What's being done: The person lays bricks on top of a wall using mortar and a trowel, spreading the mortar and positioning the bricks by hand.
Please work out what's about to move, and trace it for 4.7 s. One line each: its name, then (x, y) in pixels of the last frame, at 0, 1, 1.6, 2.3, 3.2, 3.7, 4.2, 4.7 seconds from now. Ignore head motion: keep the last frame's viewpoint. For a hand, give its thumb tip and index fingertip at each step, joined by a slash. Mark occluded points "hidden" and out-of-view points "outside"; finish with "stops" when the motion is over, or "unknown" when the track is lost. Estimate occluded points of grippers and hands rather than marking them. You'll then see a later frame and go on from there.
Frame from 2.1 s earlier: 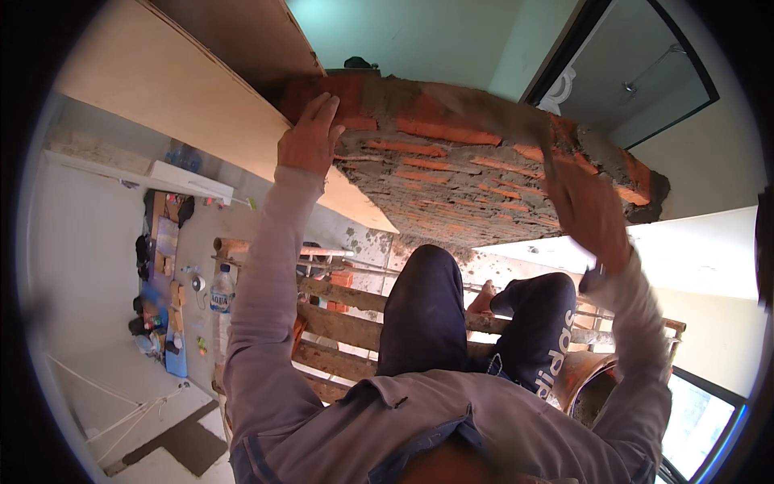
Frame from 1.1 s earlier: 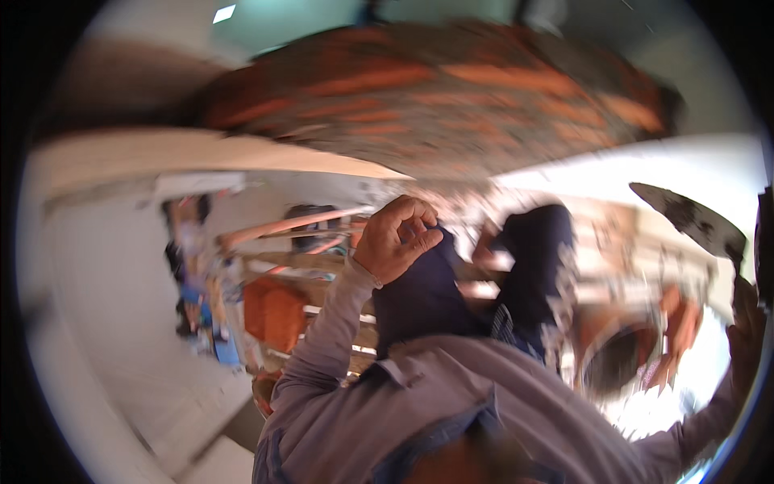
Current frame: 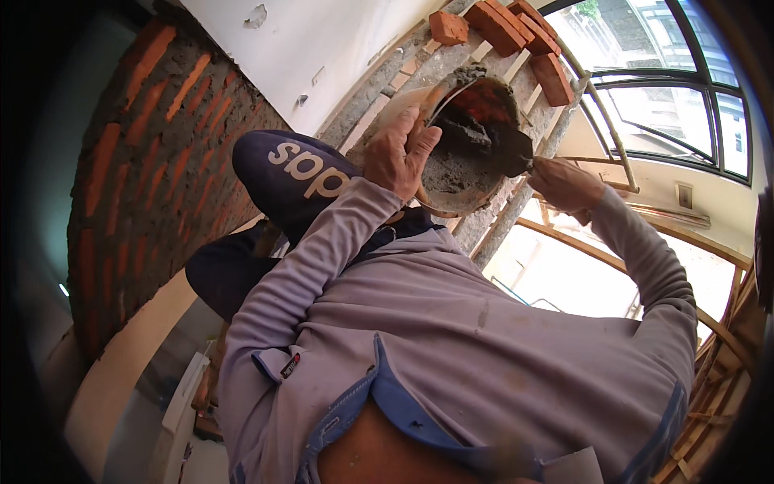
metal trowel with yellow handle: (516, 154) (456, 153) (73, 279) (56, 262) (446, 150) (434, 186) (445, 200) (395, 118)
orange bucket of mortar: (460, 145) (414, 143) (365, 158) (365, 158) (419, 150) (432, 156) (439, 146) (427, 142)
left hand: (436, 132)/(415, 112) (335, 134)/(349, 130) (244, 299)/(220, 294) (217, 282)/(201, 273) (384, 120)/(366, 121) (400, 131)/(395, 124) (391, 128)/(387, 124) (248, 208)/(233, 192)
right hand: (533, 178)/(536, 176) (517, 185)/(507, 178) (84, 265)/(91, 253) (90, 242)/(69, 247) (488, 175)/(482, 163) (450, 207)/(458, 207) (464, 226)/(469, 229) (468, 177)/(450, 144)

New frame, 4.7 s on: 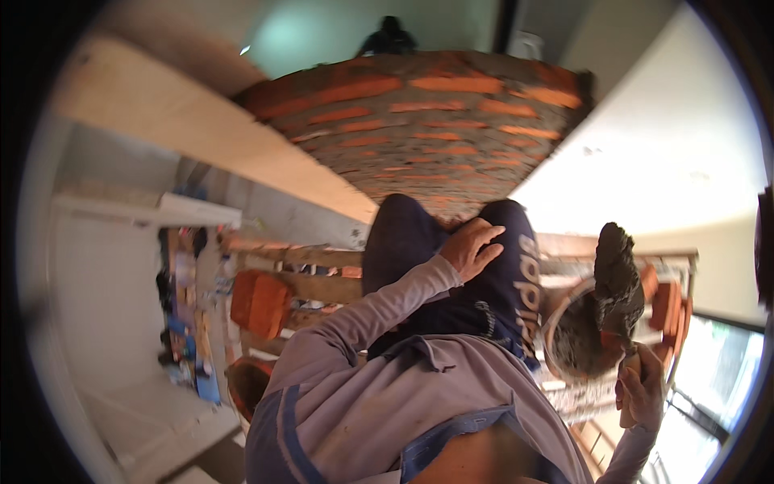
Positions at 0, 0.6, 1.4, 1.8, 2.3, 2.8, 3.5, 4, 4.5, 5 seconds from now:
metal trowel with yellow handle: (622, 312) (244, 97) (249, 86) (245, 80) (244, 96) (615, 137) (593, 353) (564, 385) (569, 369) (617, 335)
orange bucket of mortar: (584, 333) (584, 333) (584, 333) (584, 333) (584, 333) (584, 333) (576, 341) (572, 357) (583, 335) (571, 335)
left hand: (497, 249)/(497, 229) (399, 255)/(386, 231) (400, 254)/(389, 229) (401, 255)/(390, 230) (400, 253)/(390, 230) (460, 220)/(465, 203) (595, 315)/(589, 302) (597, 334)/(597, 322) (593, 302)/(588, 298) (553, 285)/(549, 279)
right hand: (622, 369)/(624, 348) (280, 126)/(266, 104) (292, 108)/(290, 94) (287, 97)/(286, 91) (281, 108)/(270, 97) (649, 213)/(647, 172) (596, 384)/(598, 380) (559, 415)/(562, 413) (567, 402)/(563, 397) (618, 379)/(612, 367)

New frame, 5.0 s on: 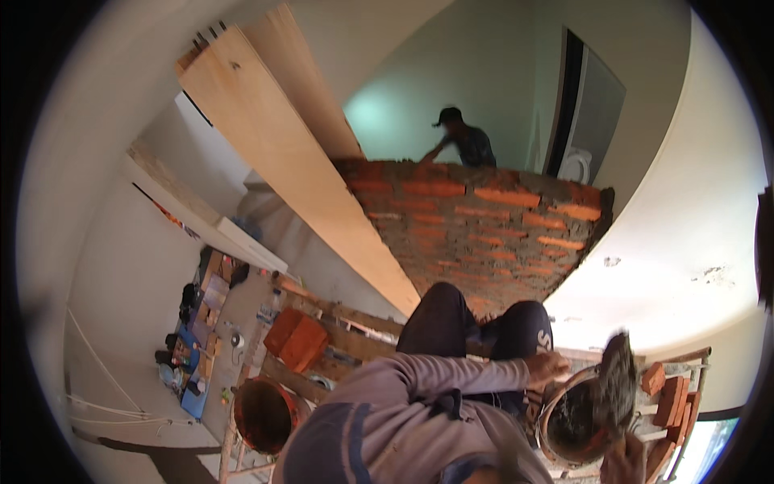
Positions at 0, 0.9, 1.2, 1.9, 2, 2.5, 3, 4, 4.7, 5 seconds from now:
metal trowel with yellow handle: (617, 405) (361, 140) (362, 151) (360, 153) (359, 146) (397, 163) (527, 198) (598, 437) (563, 428) (563, 422)
left hand: (568, 369)/(565, 366) (428, 340)/(428, 322) (430, 340)/(431, 321) (428, 338)/(428, 321) (430, 338)/(429, 321) (431, 337)/(430, 320) (510, 321)/(508, 315) (614, 390)/(612, 374) (605, 383)/(598, 375) (598, 373)/(592, 370)
right hand: (614, 442)/(610, 435) (387, 176)/(384, 155) (388, 188)/(387, 177) (388, 177)/(384, 169) (386, 174)/(383, 164) (431, 177)/(413, 164) (552, 248)/(553, 221) (589, 476)/(592, 466) (554, 461)/(557, 457) (548, 453)/(555, 449)

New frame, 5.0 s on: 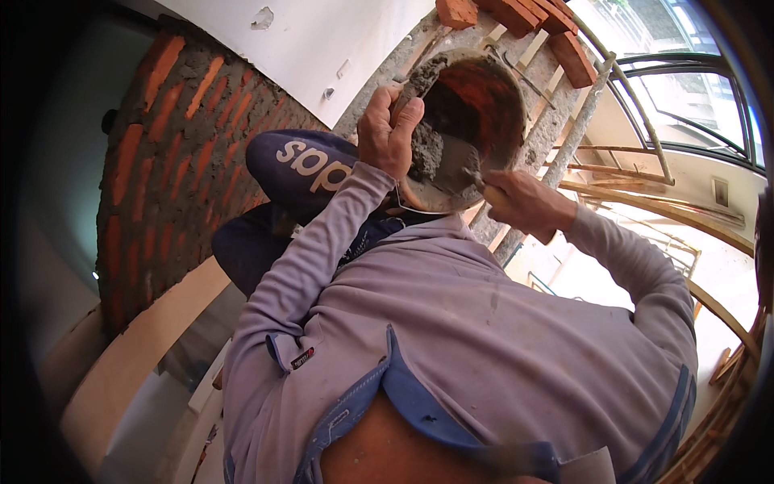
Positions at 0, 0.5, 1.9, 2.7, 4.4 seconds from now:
metal trowel with yellow handle: (461, 168) (448, 142) (135, 264) (118, 324) (233, 79)
orange bucket of mortar: (460, 131) (428, 117) hidden hidden (471, 156)
left hand: (419, 102)/(410, 105) (355, 107)/(360, 118) (287, 283)/(266, 275) (283, 279)/(264, 272) (276, 305)/(266, 312)
right hand: (488, 208)/(489, 195) (493, 189)/(487, 179) (128, 285)/(105, 286) (109, 306)/(108, 305) (434, 20)/outside

